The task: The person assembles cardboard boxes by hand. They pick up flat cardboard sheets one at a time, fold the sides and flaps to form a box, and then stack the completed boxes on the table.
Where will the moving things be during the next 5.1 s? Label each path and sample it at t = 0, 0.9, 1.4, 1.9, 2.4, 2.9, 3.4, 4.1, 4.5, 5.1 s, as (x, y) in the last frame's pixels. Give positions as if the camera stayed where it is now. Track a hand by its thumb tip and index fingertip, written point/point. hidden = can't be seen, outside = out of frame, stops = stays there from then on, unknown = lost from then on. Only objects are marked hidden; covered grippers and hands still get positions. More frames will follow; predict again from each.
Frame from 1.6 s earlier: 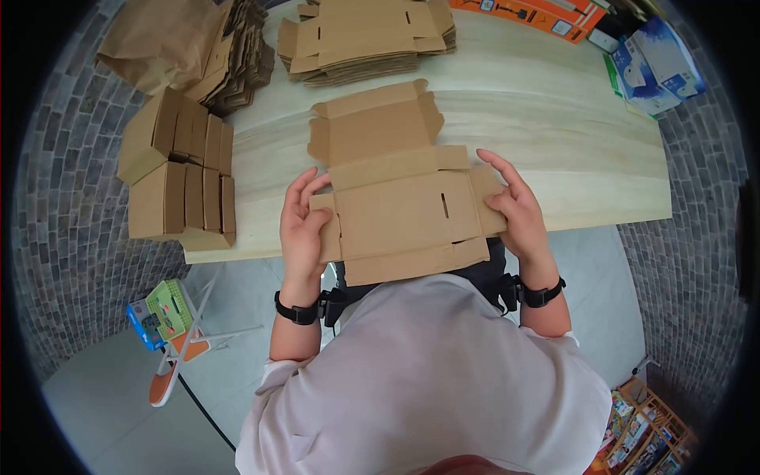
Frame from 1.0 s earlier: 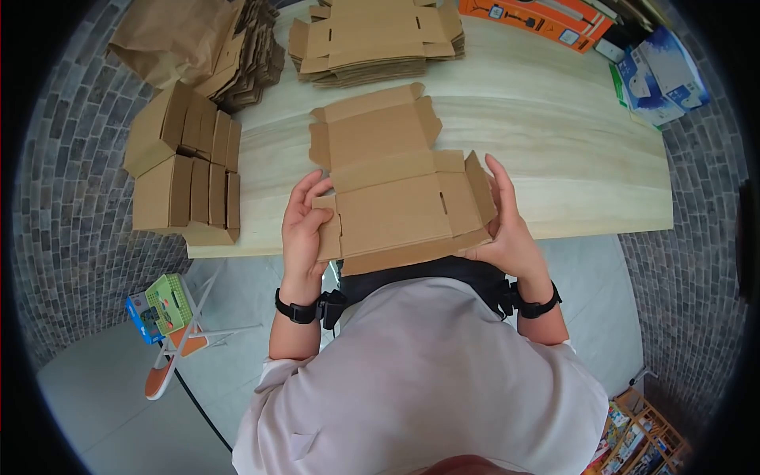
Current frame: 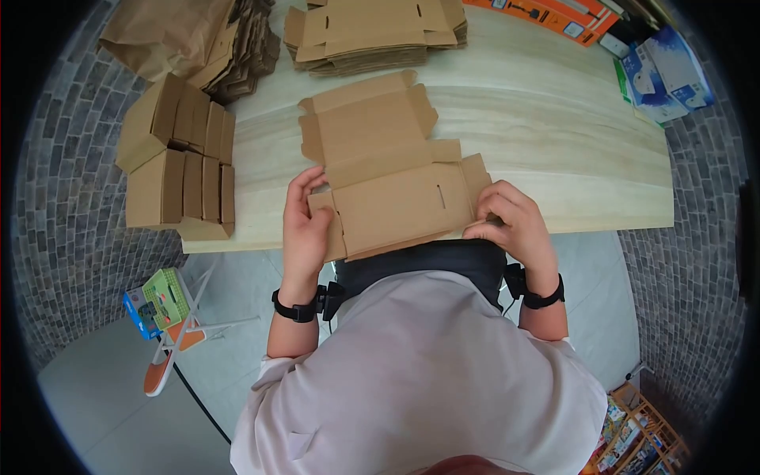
brown cardboard mailer box: (382, 176) (377, 206) (382, 195) (374, 182) (365, 184) (355, 190) (356, 193) (363, 235) (360, 227) (360, 234)
left hand: (326, 212)/(321, 169) (326, 224)/(327, 200) (335, 210)/(337, 185) (330, 214)/(322, 188) (322, 222)/(316, 202) (319, 229)/(314, 211) (316, 227)/(318, 216) (313, 248)/(322, 223) (307, 245)/(314, 231) (304, 246)/(308, 229)
right hand: (466, 241)/(486, 218) (466, 264)/(484, 234) (442, 233)/(484, 186) (456, 210)/(468, 195) (442, 204)/(469, 163) (436, 194)/(456, 178) (455, 183)/(457, 176) (454, 213)/(458, 198) (458, 220)/(476, 218) (468, 240)/(440, 188)

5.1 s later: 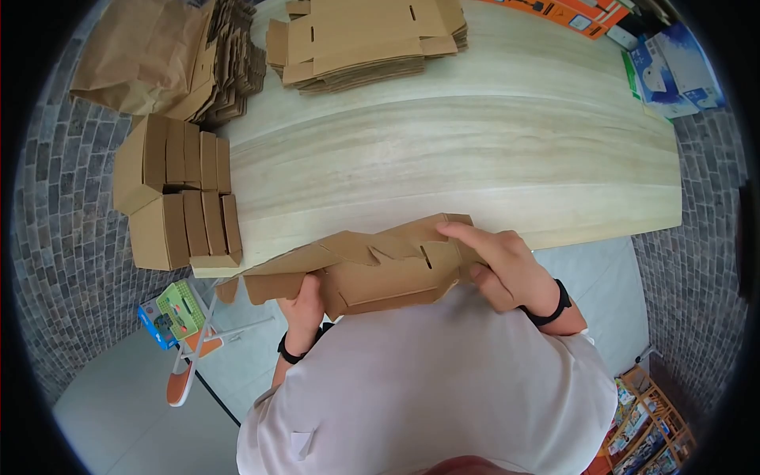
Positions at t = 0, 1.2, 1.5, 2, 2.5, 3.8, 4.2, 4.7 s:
brown cardboard mailer box: (366, 266) (351, 221) (347, 224) (355, 206) (394, 220) (396, 237) (407, 244) (405, 219)
left hand: (312, 273)/(314, 257) (313, 261)/(316, 248) (319, 261)/(321, 247) (322, 259)/(325, 234) (363, 219)/(333, 174) (365, 267)/(364, 227) (351, 246)/(351, 228) (349, 238)/(334, 175)
right hand: (472, 270)/(443, 224) (446, 229)/(431, 196) (418, 249)/(420, 229) (432, 238)/(428, 181) (444, 207)/(434, 158) (460, 245)/(426, 215) (456, 239)/(452, 212) (455, 228)/(462, 165)

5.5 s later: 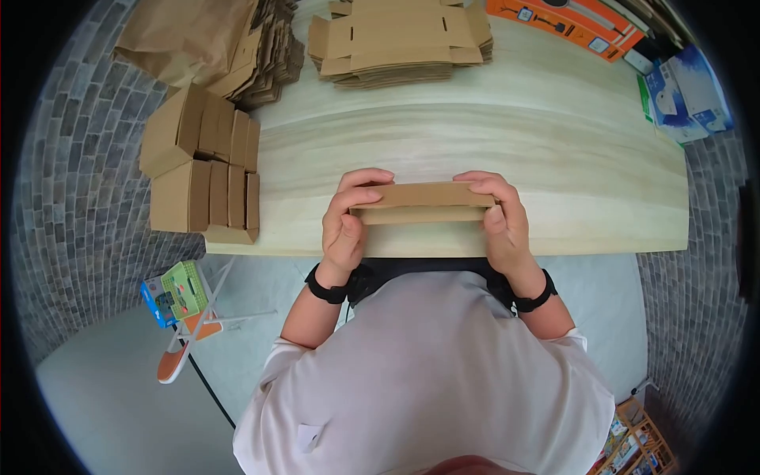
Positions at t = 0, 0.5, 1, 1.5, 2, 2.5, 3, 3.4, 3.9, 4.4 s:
brown cardboard mailer box: (425, 202) (420, 199) (419, 200) (421, 203) (420, 206) (420, 206) (420, 205) (421, 207) (421, 207) (418, 219)
left hand: (350, 221)/(378, 194) (355, 217)/(370, 171) (328, 218)/(352, 162) (349, 221)/(360, 176) (359, 227)/(364, 196) (357, 230)/(362, 185) (348, 234)/(370, 196) (354, 238)/(368, 198) (350, 230)/(370, 203) (359, 259)/(364, 214)

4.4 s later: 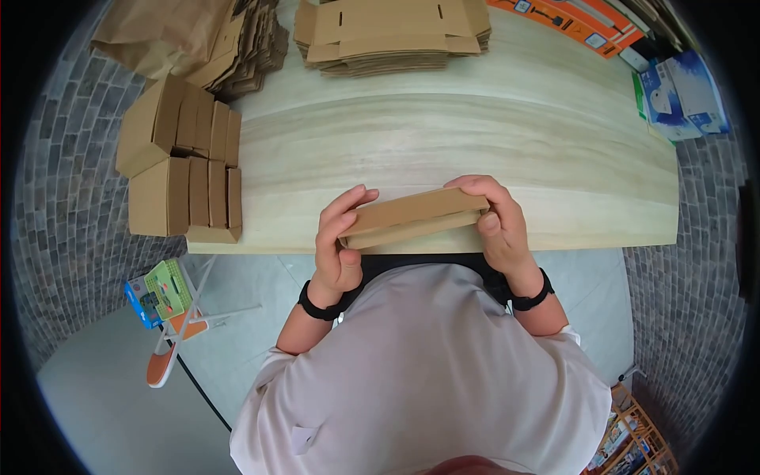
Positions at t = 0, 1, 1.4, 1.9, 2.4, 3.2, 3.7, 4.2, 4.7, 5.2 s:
brown cardboard mailer box: (413, 217) (410, 218) (413, 208) (416, 173) (135, 220) (141, 198) stops
brown cardboard mailer box: (391, 21) (391, 21) (391, 21) (391, 21) (391, 21) (391, 21) (391, 21) outside outside outside
left hand: (351, 260)/(354, 212) (354, 233)/(351, 193) (362, 245)/(358, 211) (362, 227)/(350, 187) (127, 281)/(104, 256) (131, 280)/(114, 273) (288, 75)/(280, 44) (317, 46)/(297, 22) (317, 36)/(304, 22) (288, 18)/(285, 19)
right hand: (487, 217)/(460, 184) (460, 235)/(457, 203) (465, 232)/(468, 200) (455, 219)/(469, 175) (219, 288)/(172, 202) (208, 267)/(167, 208) (471, 48)/(467, 25) (474, 36)/(482, 12) (475, 28)/(486, 9) (481, 17)/(492, 20)

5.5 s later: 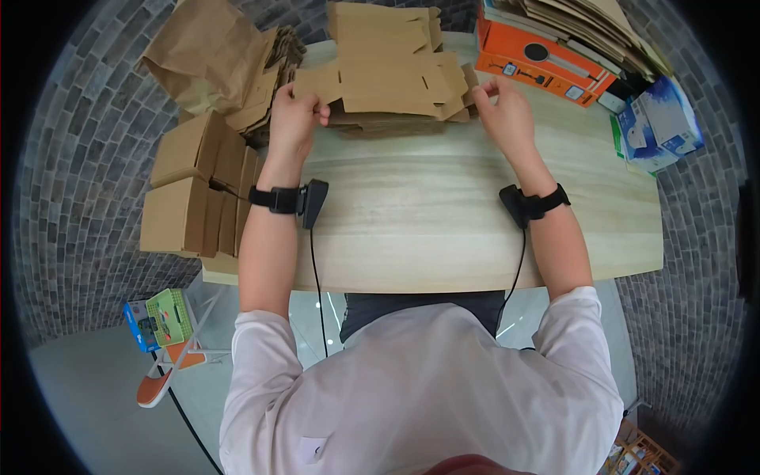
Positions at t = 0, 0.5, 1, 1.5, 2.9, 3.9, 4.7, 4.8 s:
brown cardboard mailer box: (385, 67) (351, 87) (346, 95) (403, 230) (422, 251) (423, 226) (413, 259) (412, 257)
left hand: (314, 94)/(314, 85) (298, 142)/(298, 129) (283, 146)/(275, 121) (334, 284)/(321, 238) (366, 288)/(369, 240) (377, 241)/(373, 215) (362, 264)/(362, 205) (361, 265)/(354, 204)
right hand: (479, 86)/(488, 89) (448, 90)/(454, 100) (441, 69)/(447, 71) (491, 270)/(493, 275) (476, 274)/(470, 238) (465, 251)/(467, 216) (466, 257)/(464, 208) (470, 257)/(465, 210)

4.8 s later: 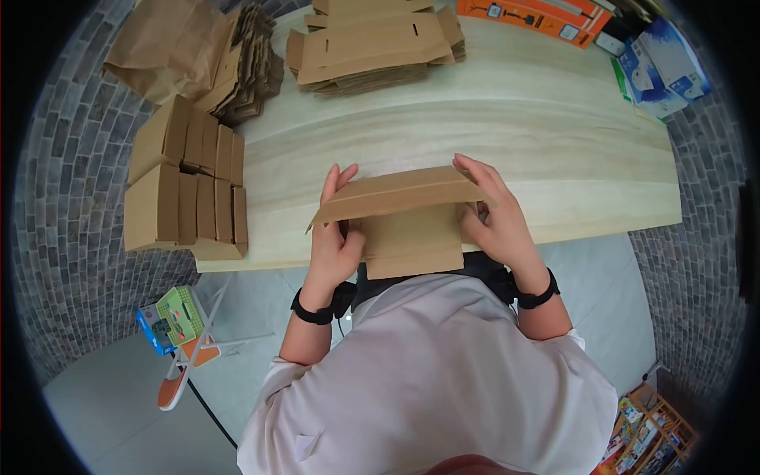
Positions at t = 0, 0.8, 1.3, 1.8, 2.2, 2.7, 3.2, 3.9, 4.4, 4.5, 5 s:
brown cardboard mailer box: (405, 217) (398, 213) (397, 211) (401, 217) (400, 226) (406, 235) (405, 238) (392, 221) stops
left hand: (350, 232)/(334, 165) (347, 224)/(334, 163) (345, 230)/(326, 162) (354, 223)/(349, 173) (364, 222)/(357, 194) (382, 280)/(373, 235) (374, 265)/(356, 222) (329, 243)/(320, 181) (326, 237)/(334, 200) (326, 243)/(339, 211) (339, 229)/(336, 195)
right hand: (472, 212)/(460, 157) (464, 208)/(460, 160) (456, 203)/(451, 157) (456, 198)/(445, 157) (446, 216)/(437, 176) (457, 249)/(441, 200) (451, 263)/(443, 223) (457, 229)/(449, 173) (464, 216)/(440, 188) (467, 215)/(443, 191) (452, 224)/(451, 177)

